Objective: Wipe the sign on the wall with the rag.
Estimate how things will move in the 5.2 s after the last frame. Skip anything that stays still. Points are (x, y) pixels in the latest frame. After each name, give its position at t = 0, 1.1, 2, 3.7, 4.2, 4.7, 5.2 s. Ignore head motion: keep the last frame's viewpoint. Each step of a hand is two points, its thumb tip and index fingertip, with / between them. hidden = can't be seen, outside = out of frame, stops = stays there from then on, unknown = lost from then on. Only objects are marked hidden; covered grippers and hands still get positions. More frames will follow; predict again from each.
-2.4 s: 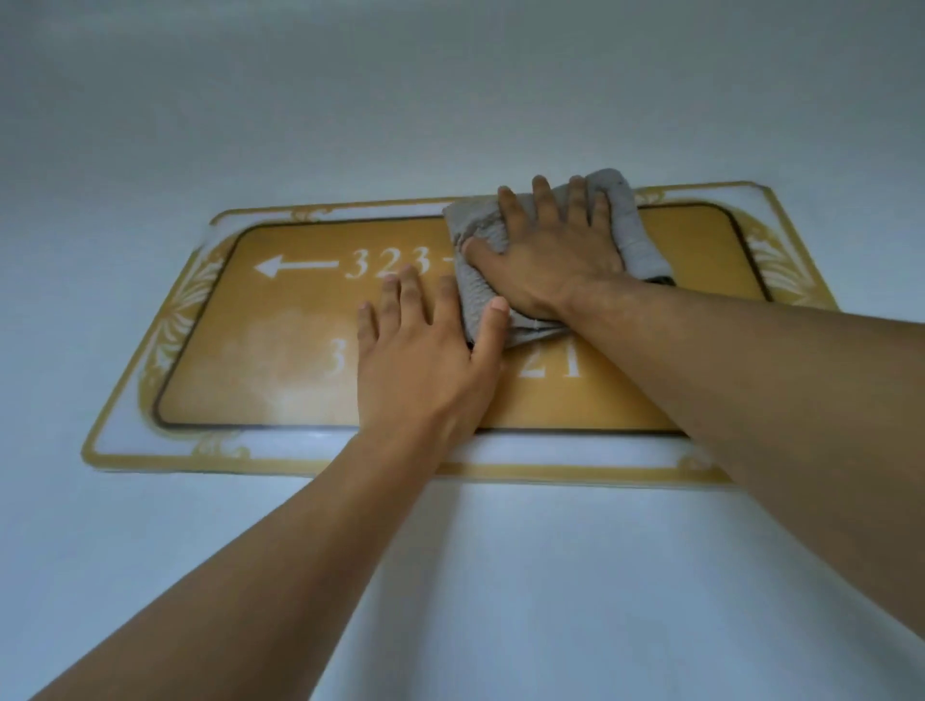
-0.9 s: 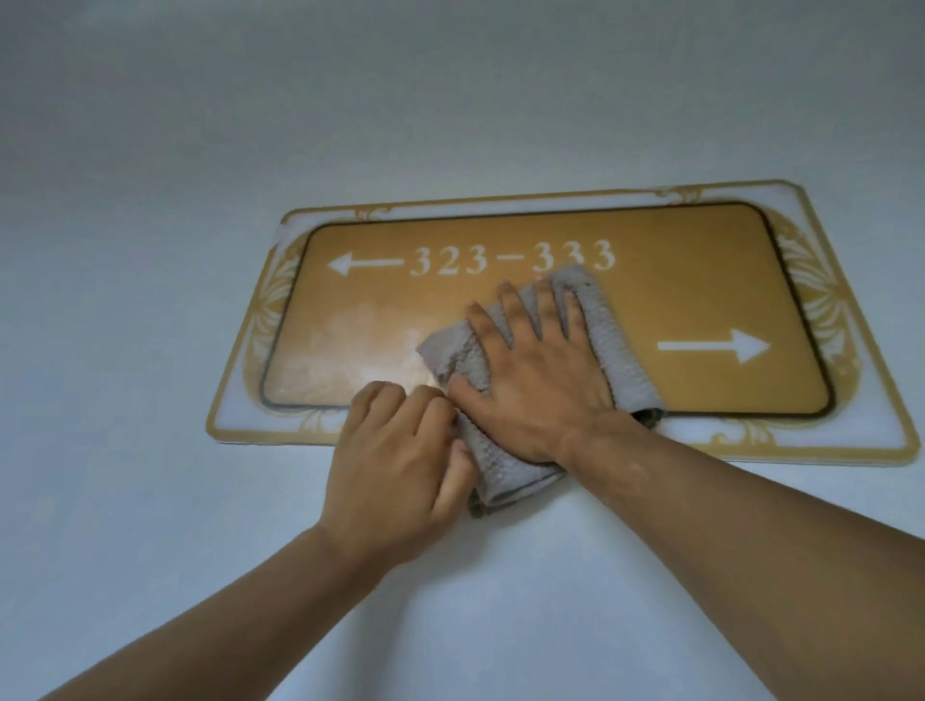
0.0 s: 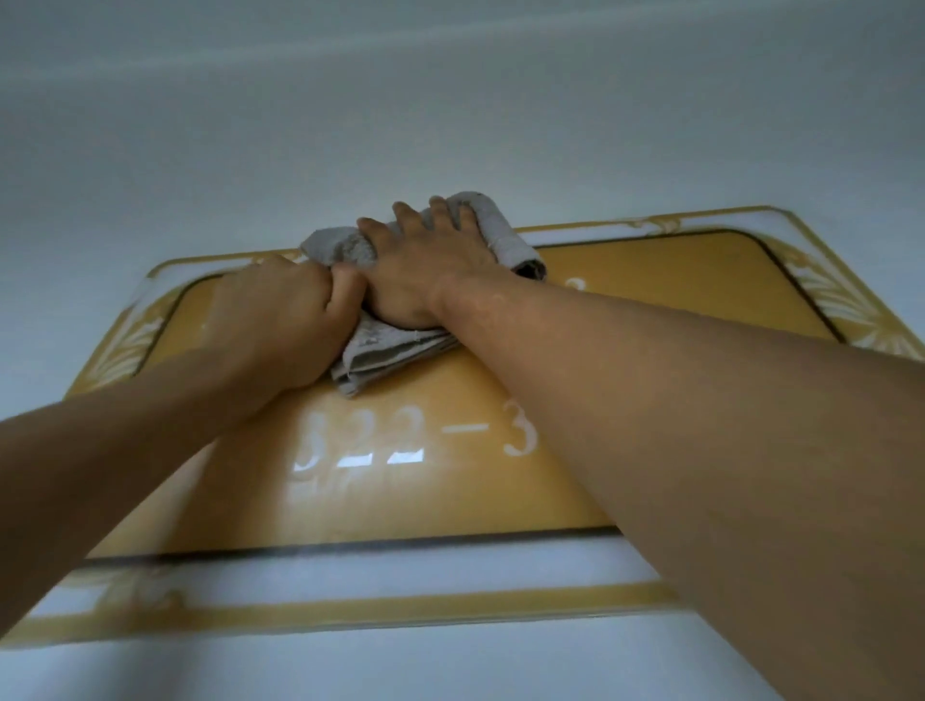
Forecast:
folded gray rag: (422, 289) (431, 287) (324, 522) (257, 274) (245, 281) (223, 303) (140, 396)
left hand: (347, 277)/(322, 307) (356, 255)/(328, 307) (180, 530)/(202, 543) (215, 222)/(262, 240) (199, 245)/(237, 242) (144, 267)/(197, 274) (33, 397)/(113, 336)
right hand: (333, 264)/(364, 216) (365, 270)/(388, 213) (206, 471)/(299, 376) unknown

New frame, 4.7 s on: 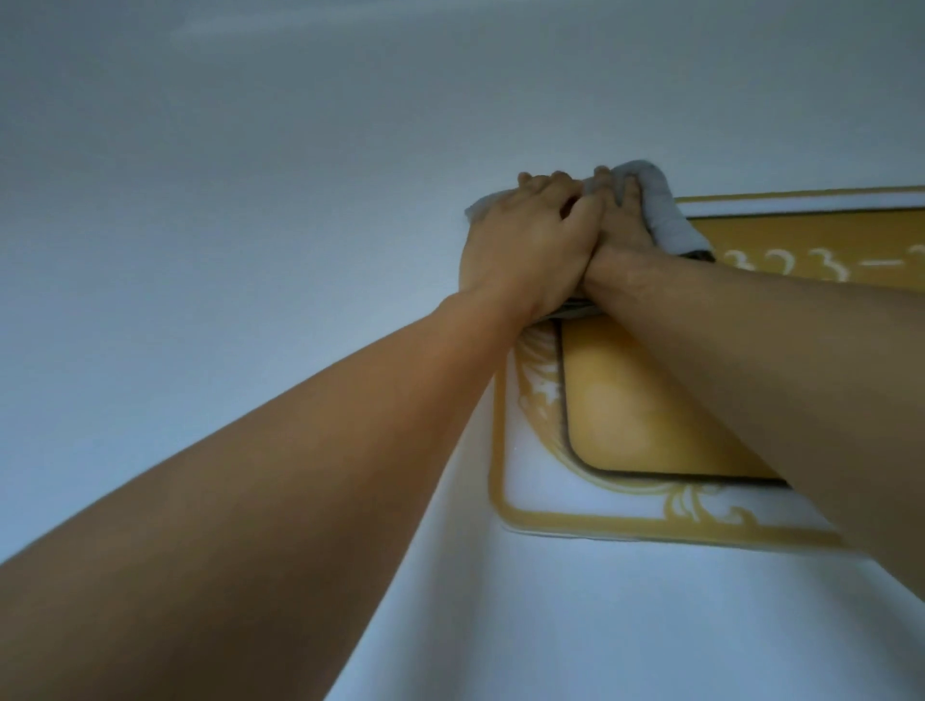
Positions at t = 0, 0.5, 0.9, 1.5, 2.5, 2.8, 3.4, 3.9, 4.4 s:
folded gray rag: (596, 238) (576, 318) (606, 394) (616, 471) (756, 477) outside outside outside outside
left hand: (579, 194)/(575, 207) (562, 305)/(558, 259) (596, 420)/(581, 335) (613, 508)/(594, 402) (817, 504)/(731, 404) outside outside outside outside
right hand: (525, 242)/(535, 168) (503, 310)/(501, 229) (505, 386)/(518, 289) (519, 457)/(524, 346) (647, 465)/(646, 346) (851, 461)/(833, 345) outside outside outside

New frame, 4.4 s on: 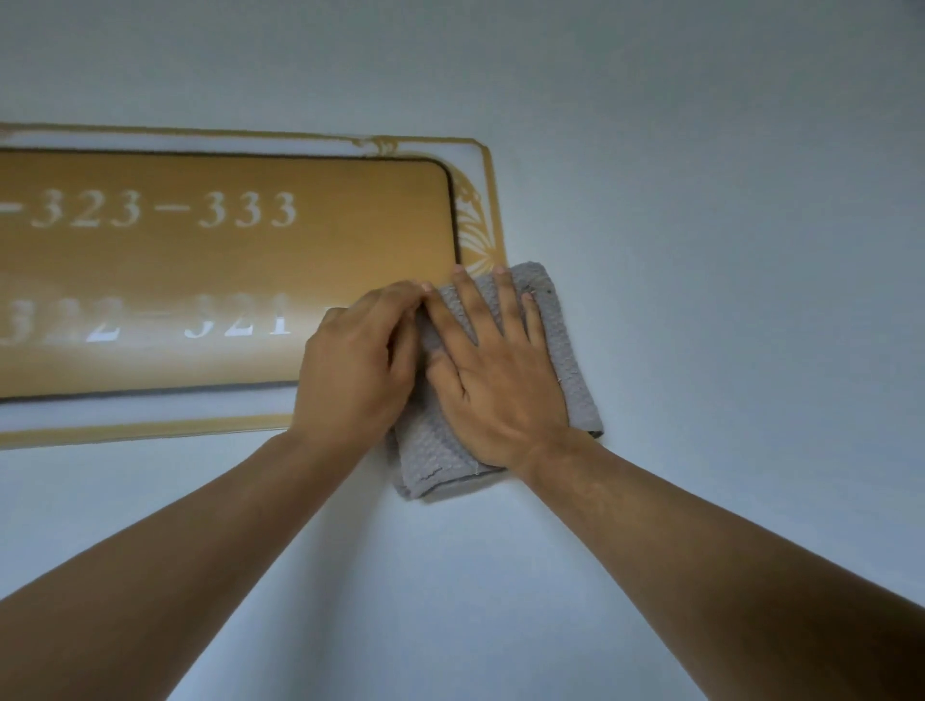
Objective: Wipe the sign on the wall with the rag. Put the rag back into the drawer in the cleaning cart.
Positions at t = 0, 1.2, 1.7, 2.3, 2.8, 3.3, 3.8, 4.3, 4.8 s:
folded gray rag: (494, 380) (491, 386) (518, 427) (635, 454) outside outside hidden hidden hidden
left hand: (402, 319)/(424, 290) (415, 317)/(396, 312) (442, 361)/(428, 362) (544, 383)/(554, 360) (765, 404)/(774, 357) outside unknown
right hand: (437, 347)/(430, 284) (492, 302)/(498, 286) (504, 339)/(519, 322) (632, 360)/(655, 365) (877, 353)/(922, 356) outside unknown

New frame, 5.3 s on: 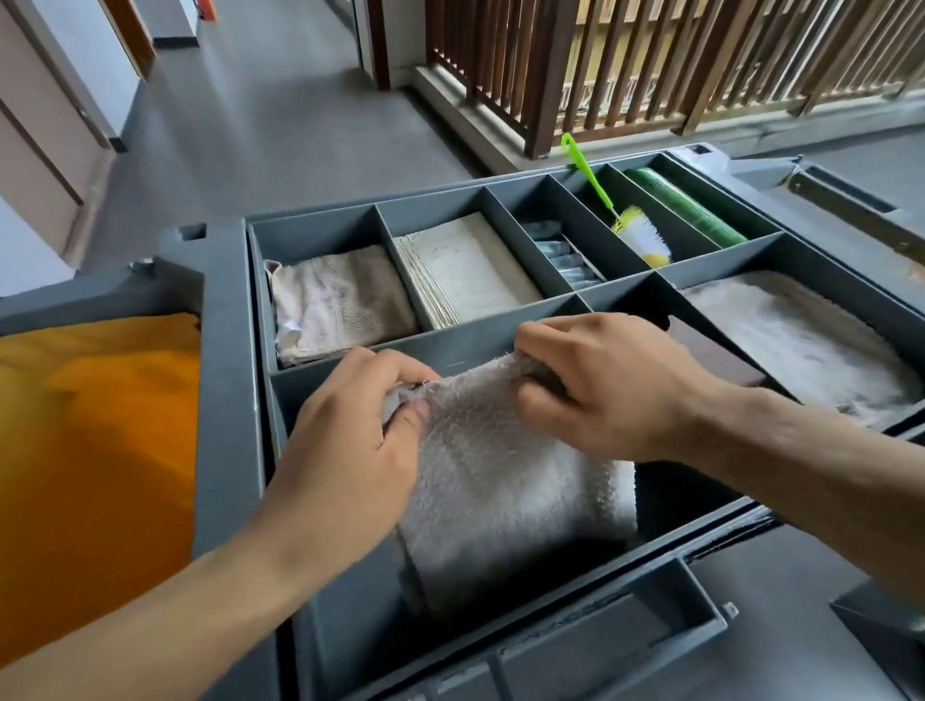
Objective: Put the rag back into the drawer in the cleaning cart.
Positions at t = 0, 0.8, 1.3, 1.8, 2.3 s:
folded gray rag: (509, 477) (490, 479) (497, 483) (486, 466) (486, 466)
left hand: (428, 396)/(445, 387) (415, 415)/(402, 409) (412, 427)/(401, 416) (414, 419)/(401, 399) (427, 444)/(398, 391)
right hand: (522, 382)/(556, 374) (483, 391)/(496, 369) (486, 389)/(495, 372) (483, 390)/(494, 371) (485, 392)/(501, 375)

